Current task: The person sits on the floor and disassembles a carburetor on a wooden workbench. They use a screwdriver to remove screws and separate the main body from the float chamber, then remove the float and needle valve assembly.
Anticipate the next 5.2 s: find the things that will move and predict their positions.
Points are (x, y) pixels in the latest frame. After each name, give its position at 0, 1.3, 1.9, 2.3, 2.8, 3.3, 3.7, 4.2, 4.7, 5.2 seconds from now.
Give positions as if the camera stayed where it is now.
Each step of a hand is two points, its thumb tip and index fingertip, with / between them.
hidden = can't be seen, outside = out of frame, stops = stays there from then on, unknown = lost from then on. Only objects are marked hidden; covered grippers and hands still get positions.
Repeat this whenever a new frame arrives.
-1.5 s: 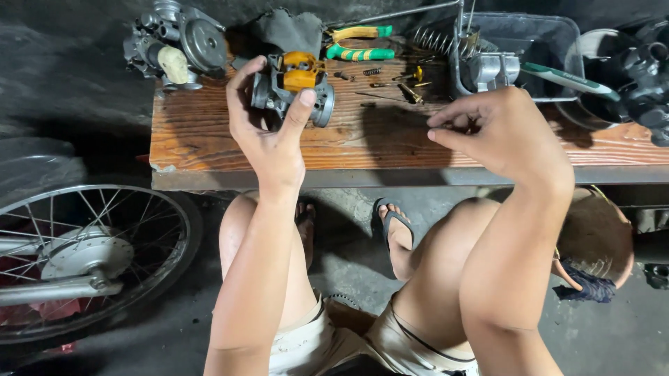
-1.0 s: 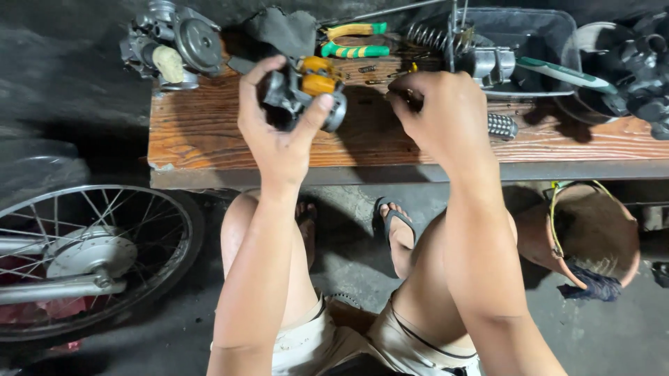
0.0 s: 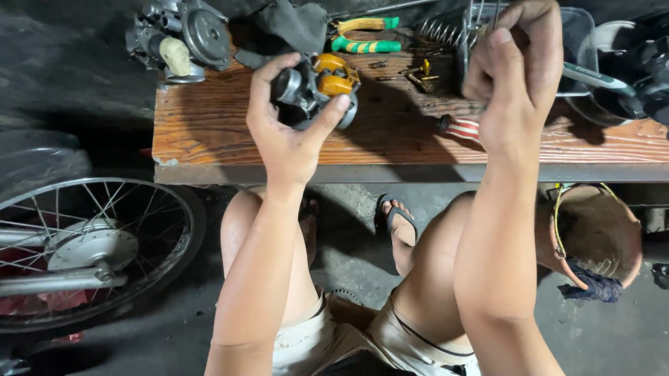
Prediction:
grey metal carburetor body: (310, 94) (320, 95) (328, 100) (328, 99) (331, 99) (329, 98) (330, 98) (330, 98) (353, 105) (352, 101)
orange twin carburetor float: (334, 75) (348, 80) (354, 86) (354, 86) (357, 87) (355, 87) (356, 86) (356, 87) (363, 93) (357, 93)
left hand: (344, 103)/(298, 61) (356, 110)/(315, 65) (361, 114)/(322, 69) (362, 114)/(323, 69) (365, 115)/(326, 69) (364, 115)/(325, 69) (363, 115)/(325, 70) (361, 118)/(323, 69) (347, 108)/(340, 67) (359, 127)/(344, 56)
right hand: (496, 37)/(500, 33) (419, 93)/(427, 86) (410, 118)/(417, 104) (426, 130)/(429, 114) (421, 122)/(423, 106) (472, 130)/(471, 130) (427, 108)/(430, 93) (394, 110)/(402, 83) (380, 123)/(388, 90) (365, 128)/(388, 96)

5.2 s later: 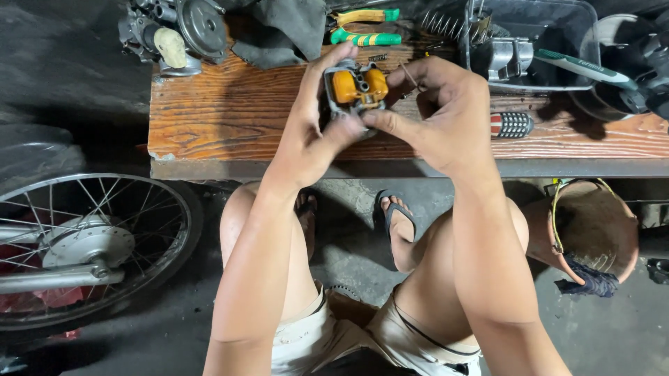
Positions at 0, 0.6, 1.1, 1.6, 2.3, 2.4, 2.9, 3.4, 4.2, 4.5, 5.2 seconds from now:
grey metal carburetor body: (354, 94) (345, 96) (354, 102) (351, 95) (352, 105) (351, 108) (365, 110) stops
orange twin carburetor float: (360, 86) (347, 87) (355, 95) (346, 88) (353, 104) (350, 106) (365, 101) (367, 104) stops
long thin metal needle: (410, 77) (395, 92) (401, 96) (407, 82) (404, 80) (404, 82) (403, 70) (394, 78) stops
left hand: (362, 121)/(347, 47) (375, 134)/(340, 47) (369, 144)/(349, 59) (379, 125)/(333, 54) (385, 141)/(346, 68) (386, 144)/(349, 71) (387, 145)/(364, 66) (389, 150)/(373, 62) (393, 153)/(378, 65) (394, 155)/(378, 67) (392, 161)/(368, 50)
right hand: (368, 122)/(391, 89) (397, 104)/(400, 96) (380, 138)/(394, 96) (392, 112)/(398, 77) (394, 97)/(388, 67) (393, 97)/(386, 69) (410, 81)/(403, 66) (405, 83)/(399, 81) (396, 79)/(394, 79) (399, 78)/(390, 76) (407, 93)/(393, 74)

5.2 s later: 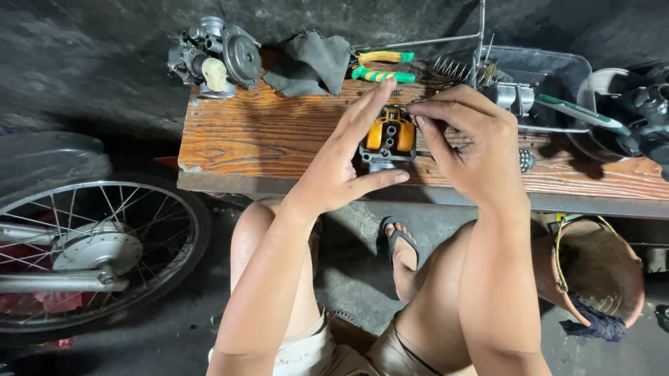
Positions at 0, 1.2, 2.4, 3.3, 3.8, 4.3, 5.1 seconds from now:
left hand: (407, 185)/(391, 87) (407, 186)/(391, 89) (383, 160)/(386, 90) (370, 129)/(374, 96) (359, 117)/(360, 112) (336, 120)/(329, 120) (360, 127)/(349, 110)
right hand: (423, 125)/(411, 109) (429, 122)/(427, 109) (406, 124)/(405, 106) (401, 141)/(405, 107) (396, 168)/(403, 112) (394, 164)/(402, 109) (403, 159)/(408, 111)

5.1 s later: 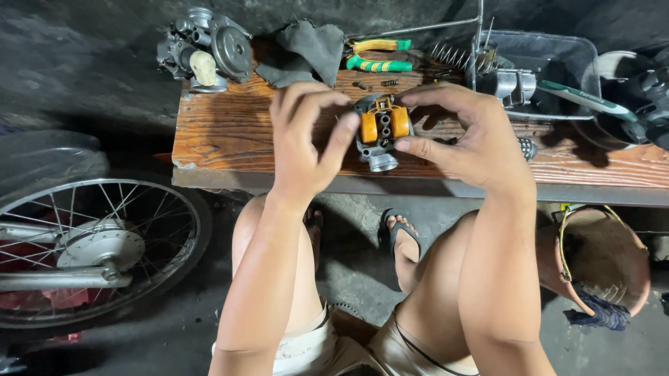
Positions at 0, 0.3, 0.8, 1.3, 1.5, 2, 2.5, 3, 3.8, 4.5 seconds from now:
grey metal carburetor body: (383, 133) (383, 136) (383, 136) (384, 132) (385, 132) (384, 132) (384, 131) (372, 128) (373, 115) (378, 144)
orange twin carburetor float: (385, 122) (382, 124) (383, 122) (414, 107) (433, 94) (417, 97) (410, 101) (403, 105) stops
left hand: (356, 119)/(345, 101) (377, 150)/(360, 109) (377, 151)/(360, 108) (377, 150)/(360, 106) (378, 153)/(363, 109) (390, 175)/(369, 97) (390, 178)/(370, 92) (380, 177)/(357, 92) (366, 172)/(343, 82) (389, 187)/(366, 79)
right hand: (402, 151)/(406, 101) (402, 149)/(407, 109) (403, 147)/(410, 105) (432, 134)/(445, 94) (450, 119)/(463, 86) (432, 120)/(443, 93) (433, 120)/(443, 89) (429, 115)/(430, 95) (426, 133)/(422, 111) (425, 153)/(420, 124)

